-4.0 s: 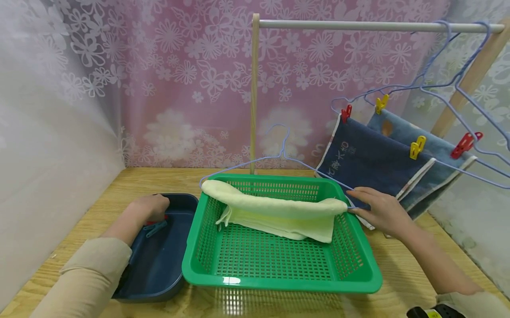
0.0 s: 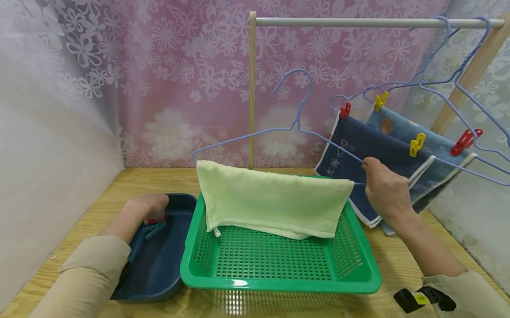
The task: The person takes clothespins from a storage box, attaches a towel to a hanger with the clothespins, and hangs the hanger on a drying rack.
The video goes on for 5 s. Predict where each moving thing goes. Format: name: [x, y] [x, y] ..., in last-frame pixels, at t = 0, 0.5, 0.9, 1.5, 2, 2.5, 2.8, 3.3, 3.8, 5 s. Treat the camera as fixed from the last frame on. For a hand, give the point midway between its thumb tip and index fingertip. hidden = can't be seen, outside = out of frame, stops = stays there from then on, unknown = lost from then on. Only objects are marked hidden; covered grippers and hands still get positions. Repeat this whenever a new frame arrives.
red clothespin: [151, 221] [165, 206] [162, 198] [162, 186] [161, 172] [161, 166] [172, 167] [192, 167] [205, 166] hidden
left hand: [167, 218] [168, 204] [158, 199] [161, 189] [166, 174] [168, 169] [178, 168] [200, 168] [215, 162] [223, 166]

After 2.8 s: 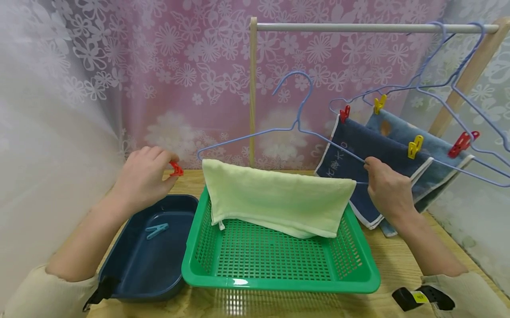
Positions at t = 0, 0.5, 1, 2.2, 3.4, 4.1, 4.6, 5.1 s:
red clothespin: [176, 169] [196, 168] [209, 168] hidden [219, 167] stops
left hand: [182, 170] [203, 169] [218, 164] [226, 168] [175, 194] [175, 211] [174, 219] unknown

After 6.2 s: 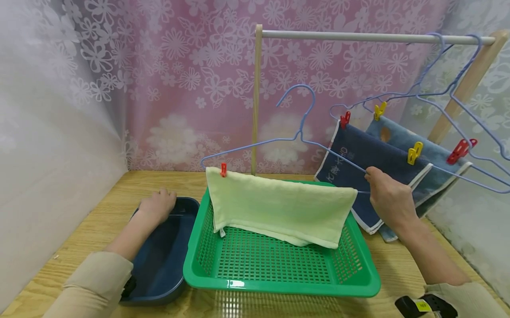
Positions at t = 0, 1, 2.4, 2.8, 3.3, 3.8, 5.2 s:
light blue clothespin: hidden hidden [190, 174] [206, 173] [229, 171] [269, 176] [322, 169]
left hand: [175, 203] [182, 187] [196, 177] [208, 177] [231, 175] [270, 176] [328, 169]

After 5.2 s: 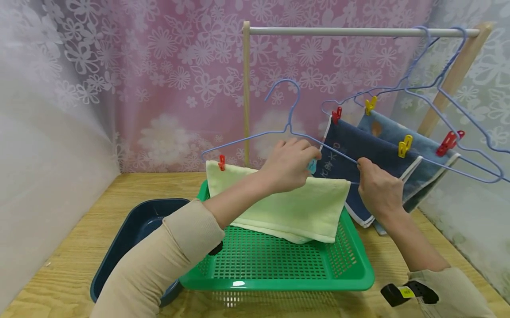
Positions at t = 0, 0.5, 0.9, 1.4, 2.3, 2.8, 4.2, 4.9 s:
lavender wire hanger: [288, 132] [289, 132] [288, 133] [288, 134] [287, 135] [287, 133] [335, 92] [401, 67]
pale yellow towel: [277, 207] [280, 209] [282, 213] [281, 214] [281, 214] [270, 190] [304, 179] [347, 162]
red clothespin: [222, 163] [224, 162] [222, 162] [222, 163] [217, 167] [217, 165] [245, 125] [290, 98]
light blue clothespin: [312, 166] [326, 173] hidden hidden hidden hidden [374, 157] [432, 149]
left hand: [319, 166] [337, 171] [346, 173] [346, 175] [343, 175] [348, 184] [275, 168] [251, 147]
right hand: [363, 164] [365, 164] [366, 164] [366, 164] [365, 165] [365, 163] [419, 145] [492, 136]

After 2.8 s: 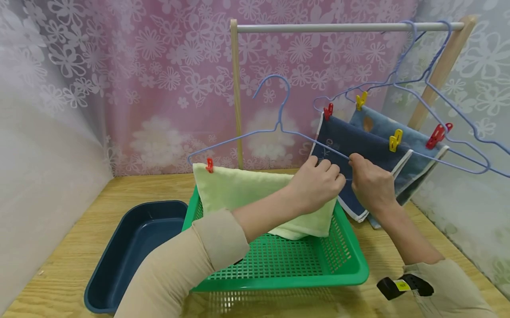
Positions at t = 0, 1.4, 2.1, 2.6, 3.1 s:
lavender wire hanger: [279, 131] [325, 89] [389, 62] [389, 63] [374, 61]
pale yellow towel: [263, 189] [297, 177] [338, 158] [345, 155] [347, 148]
red clothespin: [210, 165] [236, 125] [281, 96] [293, 96] [297, 94]
light blue clothespin: hidden [365, 153] [420, 143] [425, 140] [412, 130]
left hand: [340, 180] [266, 166] [243, 146] [248, 142] [248, 144]
right hand: [357, 159] [408, 140] [477, 128] [483, 126] [468, 127]

